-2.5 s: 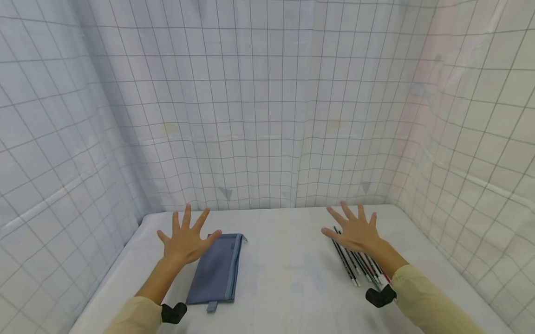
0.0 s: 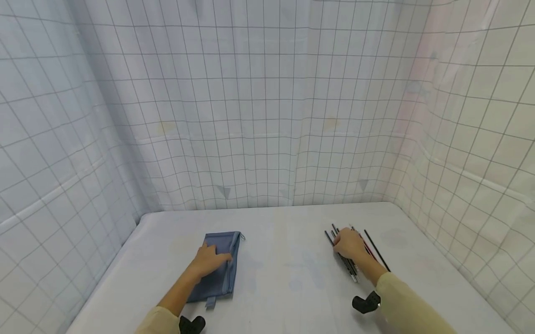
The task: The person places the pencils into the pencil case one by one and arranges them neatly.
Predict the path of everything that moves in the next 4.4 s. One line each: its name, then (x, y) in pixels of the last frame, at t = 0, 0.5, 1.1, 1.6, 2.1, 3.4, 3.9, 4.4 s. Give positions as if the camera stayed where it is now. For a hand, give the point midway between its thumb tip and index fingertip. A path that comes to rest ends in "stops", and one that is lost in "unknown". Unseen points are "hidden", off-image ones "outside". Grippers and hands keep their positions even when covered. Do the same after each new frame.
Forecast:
dark pencil with white tip: (344, 253) (336, 252) (315, 252) (301, 251) (280, 256) (239, 263) (233, 264) hidden
right hand: (326, 246) (321, 240) (304, 239) (289, 239) (267, 244) (230, 247) (226, 247) (229, 242)

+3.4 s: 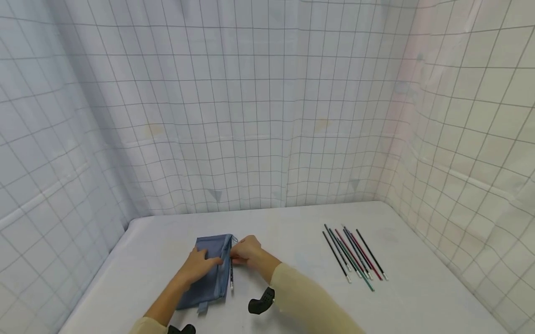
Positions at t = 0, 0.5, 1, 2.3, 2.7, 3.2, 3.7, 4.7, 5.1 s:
right hand: (223, 252) (218, 251) (221, 246) (254, 232) (266, 230) (288, 229) (301, 230) (319, 236) (320, 239)

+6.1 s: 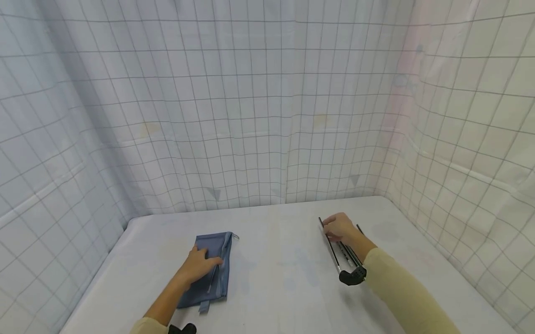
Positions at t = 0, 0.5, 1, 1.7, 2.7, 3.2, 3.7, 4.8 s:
dark pencil with white tip: (330, 246) (324, 246) (316, 247) (295, 249) (270, 253) (257, 256) (242, 264) hidden
right hand: (314, 227) (309, 226) (302, 227) (281, 230) (257, 235) (245, 237) (227, 247) unknown

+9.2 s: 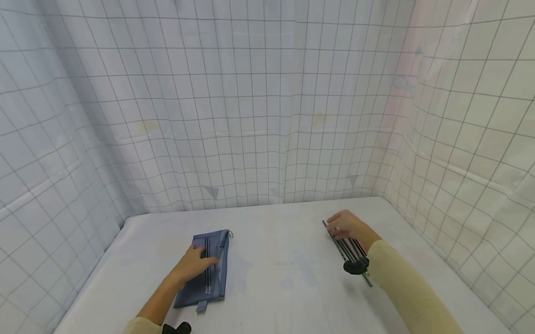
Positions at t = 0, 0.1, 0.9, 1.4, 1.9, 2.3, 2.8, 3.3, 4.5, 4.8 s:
dark pencil with white tip: (335, 244) (335, 244) (335, 244) (337, 241) (329, 238) (324, 239) (309, 240) (295, 242) (260, 252) (254, 253)

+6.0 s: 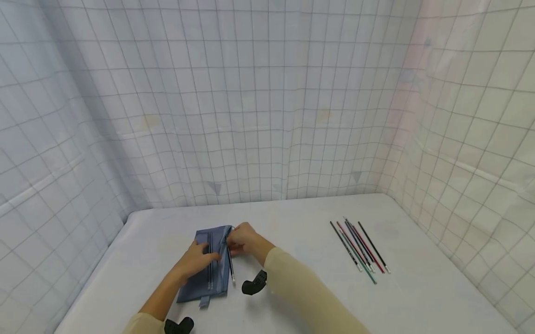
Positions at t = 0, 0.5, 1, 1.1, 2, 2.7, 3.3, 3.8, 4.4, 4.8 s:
dark pencil with white tip: (230, 260) (219, 259) stops
right hand: (219, 240) (215, 239) (216, 239) (217, 240) (234, 231) (253, 225) (270, 223) (285, 221) (303, 221) (314, 223)

